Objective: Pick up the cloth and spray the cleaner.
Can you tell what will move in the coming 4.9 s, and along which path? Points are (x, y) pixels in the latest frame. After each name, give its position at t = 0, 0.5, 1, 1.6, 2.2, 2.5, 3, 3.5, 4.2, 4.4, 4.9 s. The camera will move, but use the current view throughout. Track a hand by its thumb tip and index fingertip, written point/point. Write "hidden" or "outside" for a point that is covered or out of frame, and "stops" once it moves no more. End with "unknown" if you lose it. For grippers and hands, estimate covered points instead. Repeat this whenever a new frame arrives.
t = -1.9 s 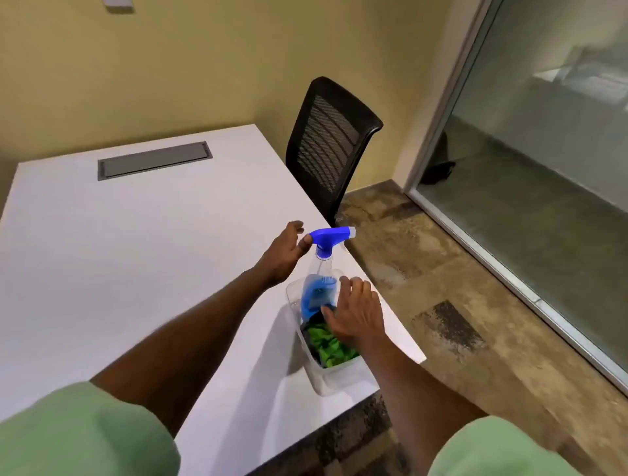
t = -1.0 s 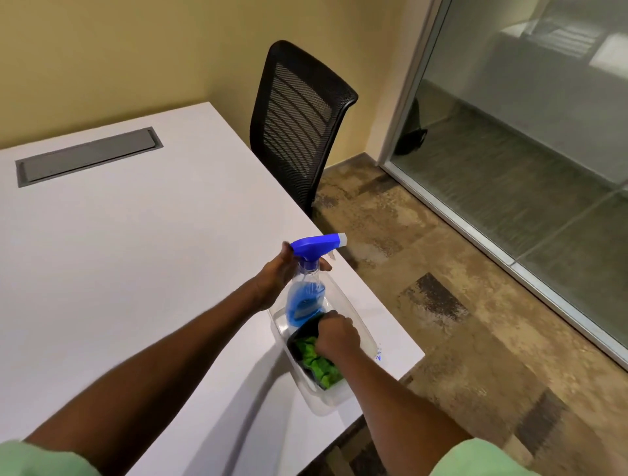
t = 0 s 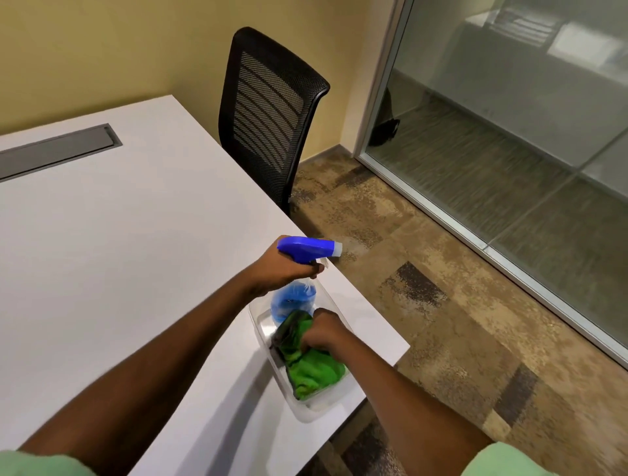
blue spray bottle: (297, 290) (292, 300) (297, 305) (377, 408) outside hidden hidden hidden hidden hidden hidden
green cloth with gray edge: (307, 359) (342, 334) (385, 305) (589, 329) outside outside outside outside outside outside outside
left hand: (316, 269)/(318, 258) (314, 282)/(326, 263) (324, 281)/(333, 275) (474, 358)/(565, 324) outside outside outside outside outside outside outside
right hand: (302, 343)/(312, 323) (342, 325)/(337, 311) (389, 302)/(383, 280) (572, 322)/(590, 272) outside outside outside outside outside outside outside

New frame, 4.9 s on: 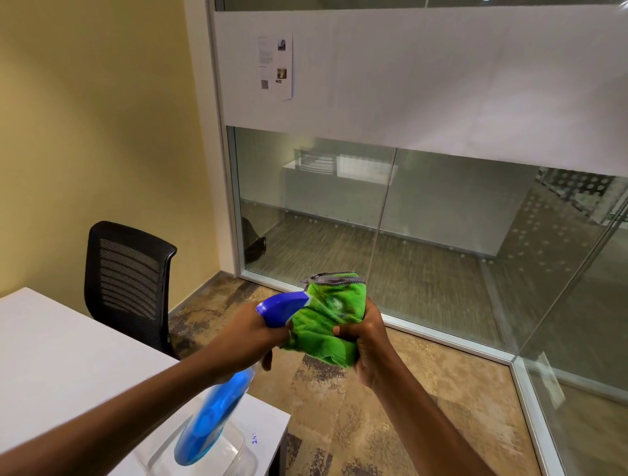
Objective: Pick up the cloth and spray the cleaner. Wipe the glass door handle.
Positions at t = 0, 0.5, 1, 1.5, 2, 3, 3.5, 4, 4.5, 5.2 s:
blue spray bottle: (232, 386) (222, 388) (210, 394) (180, 408) (168, 412) (147, 427) (147, 427) hidden hidden hidden
green cloth with gray edge: (328, 320) (326, 313) (317, 322) (301, 333) (282, 343) (293, 337) (445, 379) outside hidden hidden
left hand: (289, 333)/(292, 325) (282, 337)/(284, 331) (243, 355)/(246, 343) (214, 383)/(222, 369) (192, 401)/(198, 386) (143, 366)/(132, 343) (403, 343)/(413, 370) outside unknown
right hand: (332, 336)/(335, 297) (329, 331)/(334, 291) (320, 339)/(327, 300) (302, 349)/(312, 313) (282, 356)/(292, 324) (292, 358)/(305, 316) (448, 415)/(448, 348) unknown

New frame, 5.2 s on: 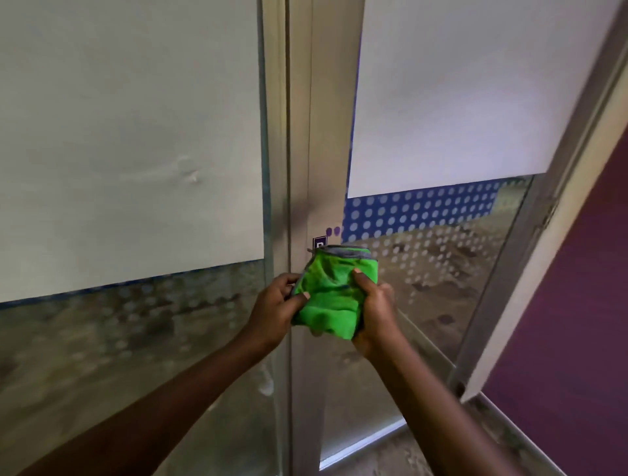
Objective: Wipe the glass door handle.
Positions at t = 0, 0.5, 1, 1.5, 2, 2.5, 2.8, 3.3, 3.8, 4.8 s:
green cloth with gray edge: (335, 292) (365, 245) (347, 228) (336, 231) (345, 245) (342, 257) (363, 259) (330, 294) (333, 297) (373, 297)
left hand: (306, 295)/(309, 282) (318, 259)/(315, 236) (307, 252)/(306, 223) (299, 247)/(307, 221) (300, 246)/(306, 223) (299, 246)/(306, 222) (300, 244)/(306, 220) (299, 247)/(307, 221) (298, 249)/(306, 220) (310, 253)/(309, 220)
right hand: (350, 275)/(337, 279) (372, 238)/(387, 233) (337, 250)/(357, 220) (321, 246)/(330, 222) (349, 256)/(349, 239) (333, 271)/(332, 251) (371, 269)/(364, 246) (320, 304)/(313, 301) (326, 313)/(319, 310) (376, 311)/(368, 308)

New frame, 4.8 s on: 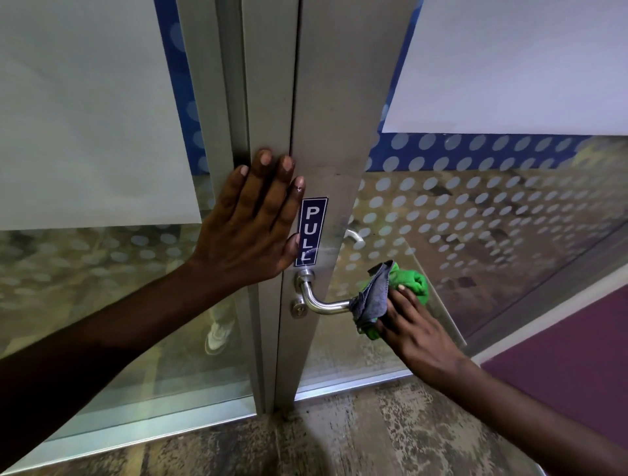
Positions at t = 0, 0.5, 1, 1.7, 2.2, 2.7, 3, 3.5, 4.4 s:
green cloth with gray edge: (386, 296) (408, 307) (383, 295) (376, 304) (380, 276) (390, 271) (416, 322) (339, 313) (369, 311)
right hand: (384, 322)/(375, 310) (423, 304)/(423, 284) (386, 292)/(381, 273) (393, 276)/(376, 279) (387, 295)/(367, 280) (385, 288)/(378, 276) (435, 309)/(423, 301) (359, 301)/(345, 280) (369, 326)/(387, 301)

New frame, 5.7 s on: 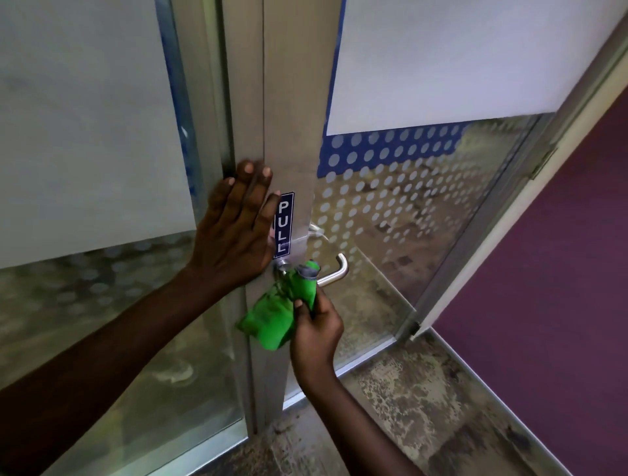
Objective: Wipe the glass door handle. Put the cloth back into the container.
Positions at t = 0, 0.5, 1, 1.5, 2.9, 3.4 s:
green cloth with gray edge: (281, 307) (335, 311) (586, 454) hidden hidden hidden
left hand: (268, 220)/(273, 182) (307, 276)/(306, 241) (563, 444)/(536, 370) unknown
right hand: (299, 303)/(303, 280) (346, 310)/(349, 304) (573, 452)/(567, 431) unknown

